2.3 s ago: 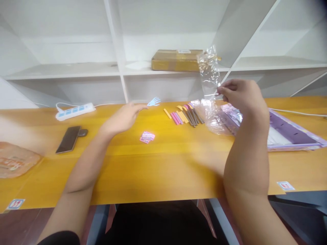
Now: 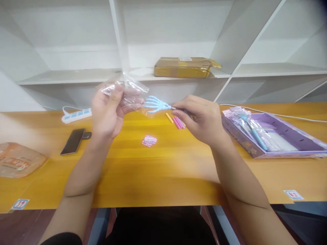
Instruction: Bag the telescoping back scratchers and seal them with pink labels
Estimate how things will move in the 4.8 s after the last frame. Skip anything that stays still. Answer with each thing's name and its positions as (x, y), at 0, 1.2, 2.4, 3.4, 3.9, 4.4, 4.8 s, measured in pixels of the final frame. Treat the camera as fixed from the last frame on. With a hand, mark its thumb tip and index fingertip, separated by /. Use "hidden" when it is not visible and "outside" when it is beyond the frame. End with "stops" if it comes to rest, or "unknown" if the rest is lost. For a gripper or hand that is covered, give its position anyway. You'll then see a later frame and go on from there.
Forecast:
blue telescoping back scratcher: (175, 108) (169, 113) (140, 101) (132, 98) (132, 93) (128, 81) (132, 85)
clear plastic bag: (127, 92) (139, 98) (96, 70) (106, 83) (120, 79) (118, 67) (128, 77)
left hand: (124, 83)/(126, 90) (148, 100)/(141, 97) (153, 100)/(149, 104) (154, 102)/(152, 106) (165, 112)/(164, 116) (156, 110)/(151, 112) (154, 109)/(150, 112)
right hand: (173, 111)/(169, 114) (164, 119)/(166, 103) (160, 122)/(167, 130) (166, 120)/(168, 110) (158, 121)/(161, 115) (160, 134)/(158, 113) (167, 129)/(165, 132)

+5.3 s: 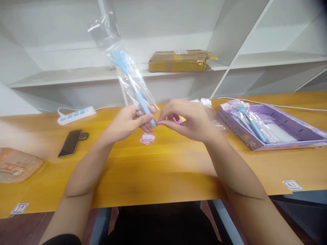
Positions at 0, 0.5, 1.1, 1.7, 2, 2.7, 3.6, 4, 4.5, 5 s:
blue telescoping back scratcher: (134, 89) (136, 92) (138, 91) (139, 90) (138, 90) (144, 88) (139, 129) (143, 139) (144, 141) (143, 144)
clear plastic bag: (127, 75) (130, 81) (130, 74) (129, 71) (128, 71) (137, 71) (137, 123) (140, 131) (141, 133) (141, 135)
pink label: hidden hidden hidden hidden hidden hidden hidden hidden (149, 132) (160, 110)
left hand: (158, 117)/(155, 114) (158, 125)/(155, 118) (160, 128)/(156, 121) (158, 128)/(156, 125) (158, 127)/(154, 130) (156, 128)/(153, 132) (143, 103)/(137, 100) (141, 104)/(136, 104) (139, 104)/(136, 100) (144, 107)/(139, 105)
right hand: (160, 122)/(162, 124) (158, 119)/(163, 120) (153, 123)/(162, 122) (152, 129)/(171, 128) (153, 128)/(166, 131) (157, 125)/(164, 133) (146, 148)/(145, 149) (152, 154)/(148, 155) (152, 139)/(151, 137) (162, 112)/(166, 110)

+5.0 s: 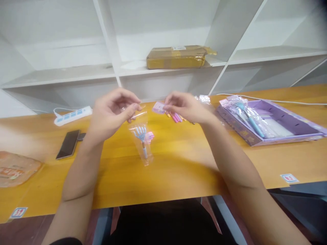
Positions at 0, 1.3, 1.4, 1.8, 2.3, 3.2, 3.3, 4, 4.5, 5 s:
blue telescoping back scratcher: (143, 143) (149, 148) (149, 148) (147, 149) (145, 148) (145, 147) stops
clear plastic bag: (141, 135) (148, 140) (148, 140) (147, 140) stops
pink label: (159, 108) (149, 124) (150, 124) (147, 131) (143, 130) (141, 126) (139, 126) (141, 124) (141, 123) (141, 120)
left hand: (143, 105)/(138, 104) (152, 118)/(150, 109) (152, 118)/(150, 108) (151, 117)/(148, 107) (149, 114)/(146, 105) (145, 110)/(142, 102) (144, 110)/(141, 102) (145, 113)/(143, 122) (147, 119)/(143, 122) (150, 124)/(147, 122)
right hand: (161, 110)/(165, 108) (164, 119)/(151, 118) (165, 118)/(148, 118) (161, 123)/(142, 124) (160, 127)/(141, 128) (144, 134)/(152, 128) (143, 133)/(158, 133) (143, 129)/(151, 133) (142, 130)/(155, 133) (146, 122)/(156, 127)

